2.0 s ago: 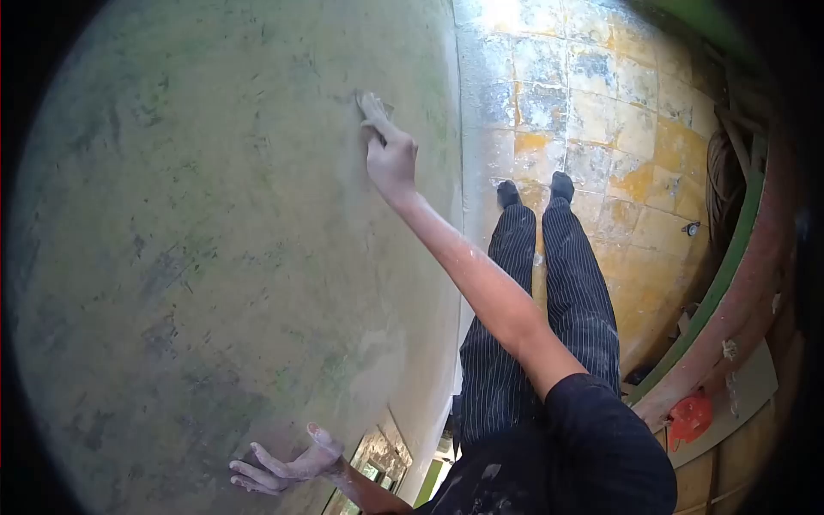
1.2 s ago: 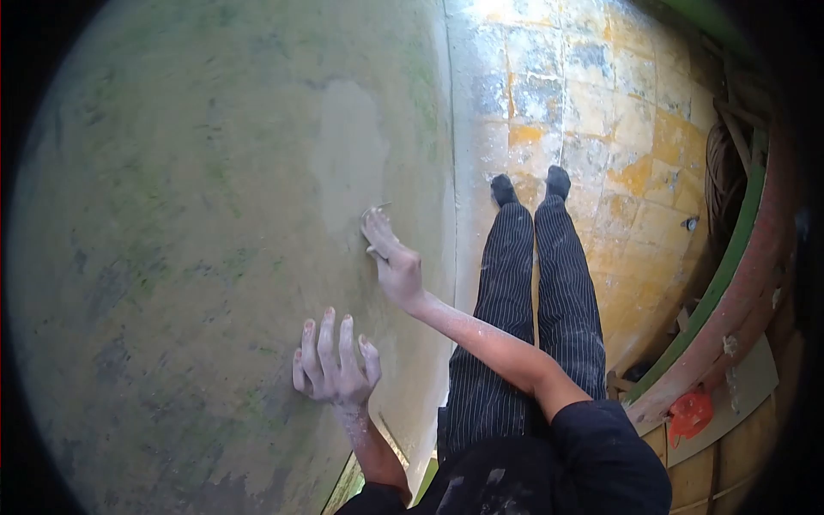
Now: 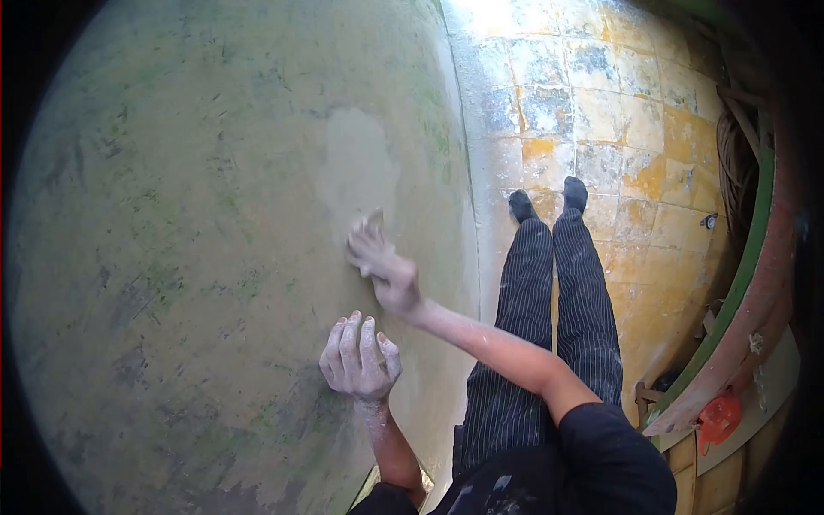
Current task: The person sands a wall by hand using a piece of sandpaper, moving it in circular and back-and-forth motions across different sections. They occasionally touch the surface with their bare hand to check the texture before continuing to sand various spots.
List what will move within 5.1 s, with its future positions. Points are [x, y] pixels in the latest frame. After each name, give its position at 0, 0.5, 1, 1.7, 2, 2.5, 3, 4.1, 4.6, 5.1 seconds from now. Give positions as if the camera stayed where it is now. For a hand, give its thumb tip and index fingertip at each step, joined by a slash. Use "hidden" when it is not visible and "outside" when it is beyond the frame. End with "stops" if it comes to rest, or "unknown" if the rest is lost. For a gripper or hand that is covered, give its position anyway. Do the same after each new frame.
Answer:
piece of sandpaper: [366, 237] [365, 264] [360, 248] [362, 184] [371, 159] [375, 116] [386, 137] [358, 125] [348, 179] [352, 174]
left hand: [374, 336]/[368, 321] [370, 341]/[364, 328] [368, 341]/[358, 327] [366, 344]/[349, 341] [368, 345]/[350, 342] [368, 346]/[353, 342] [369, 346]/[357, 338] stops
right hand: [371, 263]/[350, 246] [372, 273]/[343, 260] [361, 268]/[334, 250] [362, 211]/[347, 184] [372, 183]/[359, 153] [375, 140]/[363, 115] [390, 155]/[382, 130] [356, 152]/[347, 124] [345, 200]/[333, 168] [350, 197]/[338, 164]

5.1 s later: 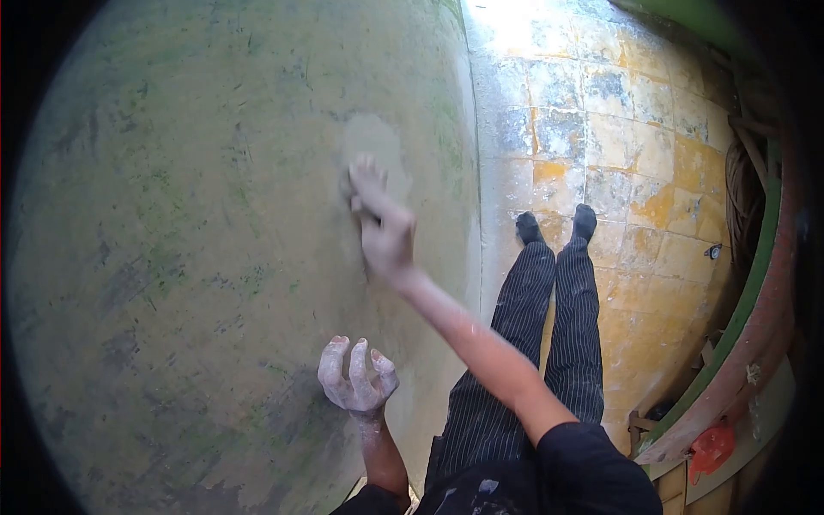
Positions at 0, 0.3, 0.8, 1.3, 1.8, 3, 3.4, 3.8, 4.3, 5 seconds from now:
piece of sandpaper: [366, 180] [367, 229] [368, 215] [357, 205] [363, 157] [391, 232] [399, 118] [402, 163] [404, 144] [322, 190]
right hand: [362, 204]/[353, 169] [369, 255]/[350, 227] [372, 243]/[354, 215] [362, 235]/[340, 206] [364, 194]/[348, 165] [399, 262]/[383, 242] [396, 145]/[388, 123] [396, 195]/[381, 175] [400, 173]/[386, 146] [352, 210]/[311, 181]

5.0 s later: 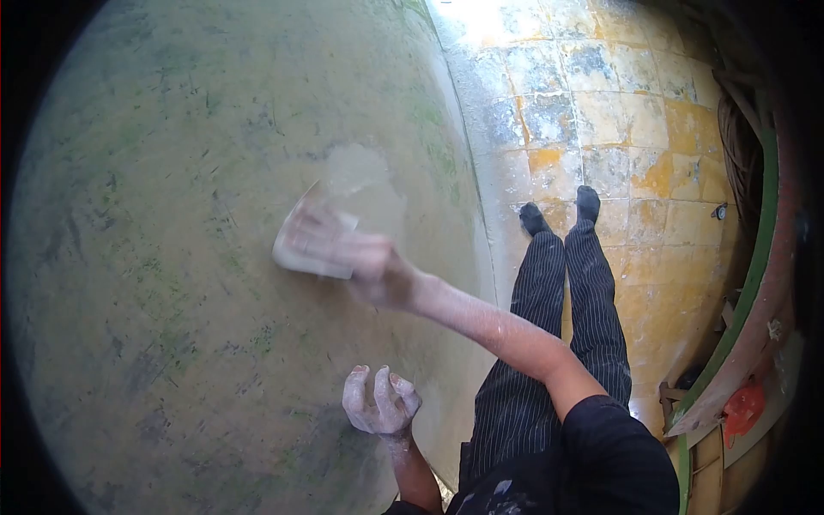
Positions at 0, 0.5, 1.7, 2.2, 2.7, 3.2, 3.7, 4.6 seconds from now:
piece of sandpaper: [313, 236] [313, 233] [385, 185] [389, 216] [403, 193] [389, 164] [367, 273] [381, 269]
right hand: [347, 249]/[300, 232] [346, 245]/[297, 227] [394, 206]/[374, 187] [401, 243]/[378, 216] [411, 215]/[395, 188] [399, 193]/[382, 159] [388, 301]/[362, 272] [391, 293]/[371, 258]

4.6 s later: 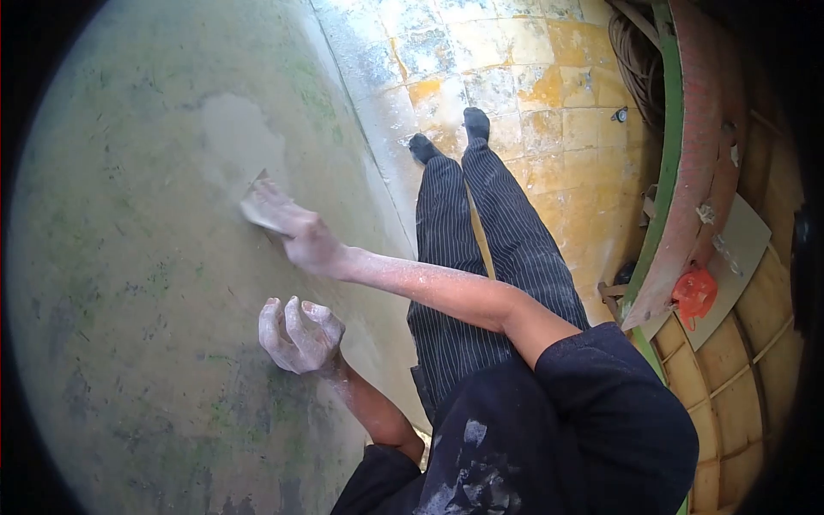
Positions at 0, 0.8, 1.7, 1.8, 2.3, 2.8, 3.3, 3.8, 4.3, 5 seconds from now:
piece of sandpaper: [266, 203] [280, 169] [266, 144] [261, 142] [236, 145] [190, 163] [187, 146] [215, 127] [241, 166] [218, 163]
right hand: [283, 227]/[254, 193] [289, 194]/[265, 162] [277, 163]/[248, 138] [273, 165]/[245, 141] [263, 166]/[231, 140] [233, 157]/[199, 131] [234, 151]/[208, 126] [235, 156]/[200, 123] [255, 191]/[225, 152] [249, 193]/[207, 157]

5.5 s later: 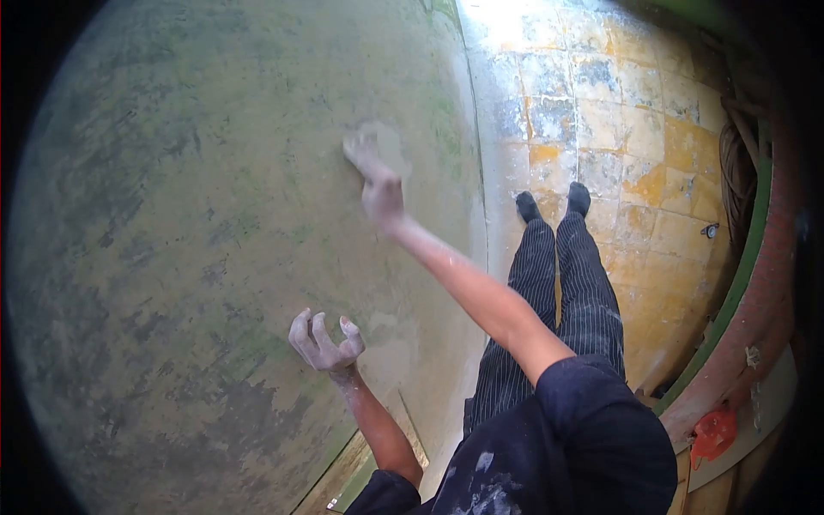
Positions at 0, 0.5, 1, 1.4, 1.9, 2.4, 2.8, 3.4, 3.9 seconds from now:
piece of sandpaper: [359, 149] [377, 139] [394, 129] [396, 141] [412, 179] [409, 163] [389, 133] [389, 136] [357, 163]
left hand: [337, 320]/[320, 317] [336, 321]/[321, 319] [337, 320]/[323, 318] [337, 318]/[323, 316] [336, 318]/[322, 317] [336, 318]/[322, 317] [336, 316]/[321, 315] [338, 315]/[323, 313] [376, 279]/[365, 275]
right hand: [372, 182]/[351, 149] [391, 171]/[376, 141] [401, 155]/[394, 129] [398, 162]/[397, 138] [409, 183]/[410, 167] [405, 177]/[399, 151] [395, 157]/[381, 130] [393, 162]/[383, 136] [383, 167]/[358, 147]

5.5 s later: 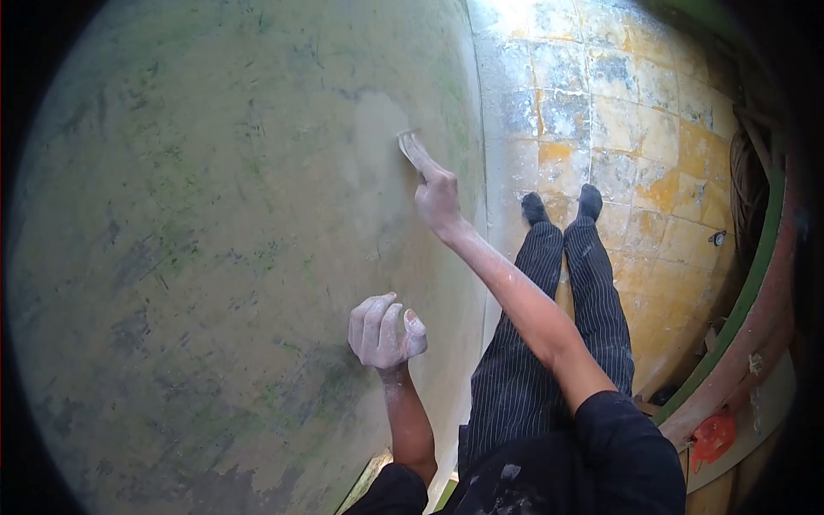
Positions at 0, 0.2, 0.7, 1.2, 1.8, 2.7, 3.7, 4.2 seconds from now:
piece of sandpaper: [412, 148] [361, 181] [403, 225] [420, 208] [362, 210] [366, 187] [409, 179] [413, 201]
right hand: [420, 177]/[396, 143] [401, 197]/[365, 166] [423, 237]/[403, 214] [421, 238]/[404, 206] [396, 220]/[364, 195] [387, 196]/[359, 167] [420, 197]/[401, 165] [427, 215]/[409, 181]

